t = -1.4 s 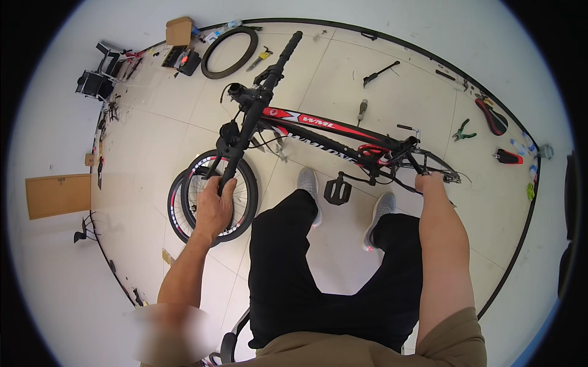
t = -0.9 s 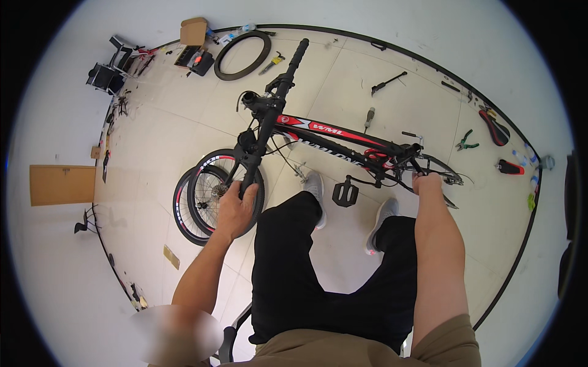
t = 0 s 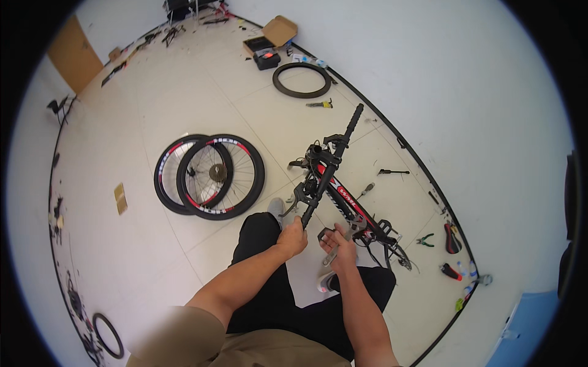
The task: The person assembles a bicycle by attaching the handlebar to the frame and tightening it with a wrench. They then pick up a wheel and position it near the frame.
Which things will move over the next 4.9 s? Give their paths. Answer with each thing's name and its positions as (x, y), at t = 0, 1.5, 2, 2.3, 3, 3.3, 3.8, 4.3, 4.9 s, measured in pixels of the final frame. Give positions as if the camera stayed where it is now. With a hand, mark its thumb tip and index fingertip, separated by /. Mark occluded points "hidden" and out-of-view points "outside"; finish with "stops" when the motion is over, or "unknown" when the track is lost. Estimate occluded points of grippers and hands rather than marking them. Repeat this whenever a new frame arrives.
black bicycle handlebar: (333, 165) (330, 173) (329, 177) (326, 180) (326, 183) (326, 183) (328, 180) (330, 170) (327, 172)
black and red bicycle frame: (351, 204) (344, 203) (340, 204) (342, 206) (350, 215) (349, 210) (350, 211) (356, 211) (360, 217)
silver adjustable wrench: (333, 251) (354, 190) (352, 191) (395, 216) (340, 209) (339, 228) (345, 235) (328, 239) (344, 224)
left hand: (305, 231)/(299, 224) (297, 222)/(295, 230) (298, 228)/(293, 235) (297, 228)/(291, 236) (297, 227)/(291, 236) (297, 227)/(291, 234) (297, 228)/(293, 232) (280, 213)/(280, 207) (285, 223)/(282, 211)
right hand: (337, 231)/(335, 225) (360, 209)/(345, 222) (355, 207)/(347, 225) (366, 220)/(355, 227) (341, 219)/(334, 236) (340, 239)/(333, 254) (342, 245)/(334, 253) (325, 245)/(318, 251) (338, 235)/(328, 241)

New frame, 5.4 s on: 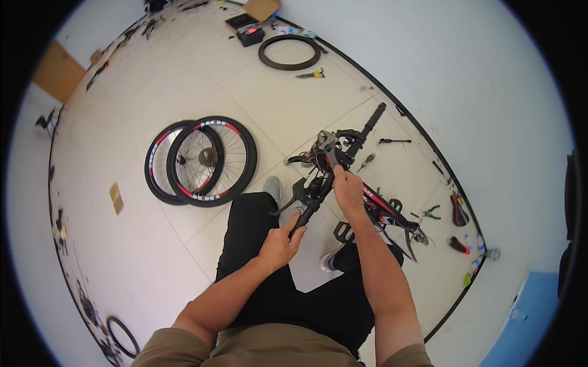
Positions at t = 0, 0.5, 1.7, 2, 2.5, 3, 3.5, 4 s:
black and red bicycle frame: (377, 204) (382, 206) (354, 196) (375, 204) (352, 201) (356, 202) (351, 201) (351, 201)
silver adjustable wrench: (331, 155) (309, 166) (371, 124) (349, 175) (389, 179) (465, 190) (517, 184) (472, 116)
right hand: (338, 167)/(337, 184) (321, 168)/(334, 182) (375, 155)/(368, 177) (346, 183)/(345, 199) (369, 171)/(366, 185) (430, 190)/(403, 196) (495, 183)/(455, 183) (457, 150)/(426, 169)

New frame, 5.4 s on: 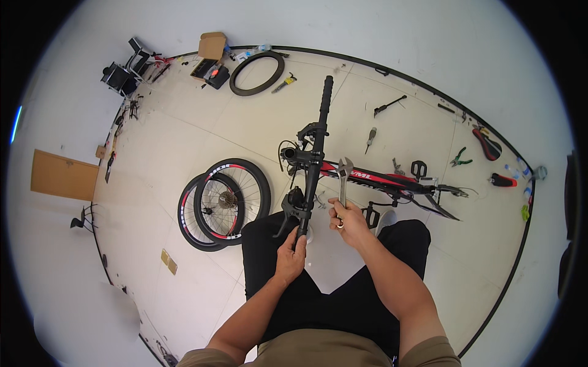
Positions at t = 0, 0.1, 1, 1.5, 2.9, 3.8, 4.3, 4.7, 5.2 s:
black bicycle handlebar: (317, 157) (316, 157) (319, 157) (322, 157) (338, 160) (346, 155) stops
black and red bicycle frame: (372, 182) (372, 182) (368, 179) (372, 179) (383, 181) (345, 176) (343, 176) (346, 177) (350, 179)
silver adjustable wrench: (344, 186) (341, 183) (328, 173) (339, 169) (355, 169) (357, 156) stops
left hand: (305, 238)/(301, 226) (306, 238)/(302, 226) (311, 237)/(308, 227) (327, 242)/(321, 229) (327, 171)/(319, 167) (334, 168)/(327, 171) (331, 167)/(325, 171) (333, 169)/(329, 171) (336, 174)/(329, 174)
right hand: (337, 201)/(330, 203) (334, 201)/(328, 202) (322, 177)/(312, 179) (329, 169)/(320, 176) (345, 167)/(328, 169) (353, 163)/(342, 167) (349, 163)/(341, 169) (351, 160)/(341, 168) (355, 161)/(345, 169)

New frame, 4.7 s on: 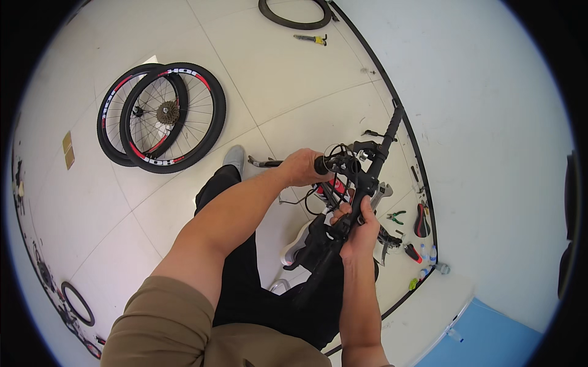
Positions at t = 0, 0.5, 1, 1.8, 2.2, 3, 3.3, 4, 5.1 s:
black bicycle handlebar: (367, 184) (367, 187) (360, 183) (355, 187) (353, 179) (353, 179) (358, 186) (353, 187) (365, 187)
black and red bicycle frame: (334, 191) (336, 195) (337, 193) (364, 219) (372, 225) (366, 233) stops
silver adjustable wrench: (378, 197) (381, 198) (374, 193) (367, 207) (371, 191) (363, 189) (368, 200) (361, 193) (354, 249)
left hand: (329, 175)/(319, 172) (325, 180)/(316, 173) (322, 180)/(314, 172) (324, 171)/(319, 164) (272, 152)/(264, 138) (297, 243)/(294, 250) (297, 240)/(292, 249) (293, 247)/(286, 253) (309, 198)/(294, 203)
right hand: (369, 196)/(351, 191) (372, 199)/(353, 195) (362, 195)/(348, 203) (351, 194)/(339, 193) (357, 172)/(344, 174) (345, 173)/(332, 177) (353, 177)/(341, 179) (343, 178)/(329, 179) (337, 247)/(333, 239)

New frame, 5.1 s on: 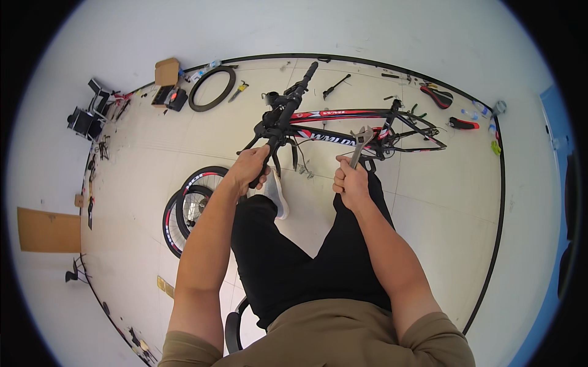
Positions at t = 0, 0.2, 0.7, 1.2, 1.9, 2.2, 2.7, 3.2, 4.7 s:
black bicycle handlebar: (289, 108) (289, 108) (289, 109) (287, 111) (288, 112) (287, 115) (291, 113) (302, 113) (310, 115)
black and red bicycle frame: (337, 127) (336, 126) (341, 127) (341, 125) (339, 126) (339, 126) (342, 128) (351, 126) (353, 130)
silver adjustable wrench: (358, 150) (352, 152) (309, 181) (305, 198) (296, 192) (290, 194) (298, 190) (308, 183) (345, 141)
left hand: (268, 146)/(270, 159) (268, 143)/(266, 156) (269, 147)/(268, 161) (269, 145)/(268, 157) (273, 143)/(272, 158) (267, 148)/(267, 162) (260, 156)/(261, 170) (285, 170)/(288, 183) (333, 172)/(331, 179)
right hand: (343, 160)/(337, 159) (339, 162)/(333, 167) (311, 198)/(311, 201) (309, 210)/(311, 210) (298, 205)/(300, 203) (293, 207)/(295, 204) (299, 204)/(301, 201) (309, 196)/(310, 195) (345, 154)/(342, 153)

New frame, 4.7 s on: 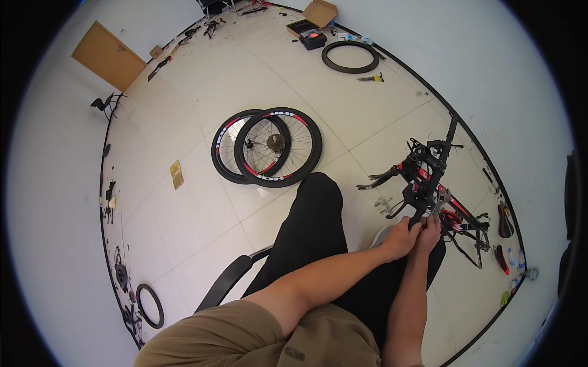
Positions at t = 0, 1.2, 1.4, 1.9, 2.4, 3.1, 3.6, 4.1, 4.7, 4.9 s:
black bicycle handlebar: (438, 170) (442, 180) (445, 176) (442, 181) (443, 176) (440, 175) (439, 180) (442, 180) (434, 146) (425, 134)
black and red bicycle frame: (455, 209) (453, 210) (454, 211) (454, 211) (455, 213) (454, 210) (456, 212) (454, 211) (448, 185) (443, 176)
silver adjustable wrench: (438, 206) (433, 222) hidden hidden hidden hidden (388, 207) (404, 233) hidden hidden
left hand: (418, 224)/(410, 225) (418, 238)/(413, 245) (423, 236)/(419, 244) (412, 240)/(408, 250) (414, 230)/(409, 242) (413, 230)/(407, 238) (395, 222)/(387, 230) (404, 244)/(400, 240) (398, 210)/(397, 207) (390, 193)/(386, 192)
right hand: (431, 215)/(428, 212) (428, 212)/(425, 209) (435, 210)/(430, 208) (426, 217)/(420, 216) (427, 207)/(420, 207) (423, 202)/(417, 200) (408, 198)/(402, 200) (417, 206)/(412, 207) (402, 174)/(402, 181) (396, 164)/(393, 174)

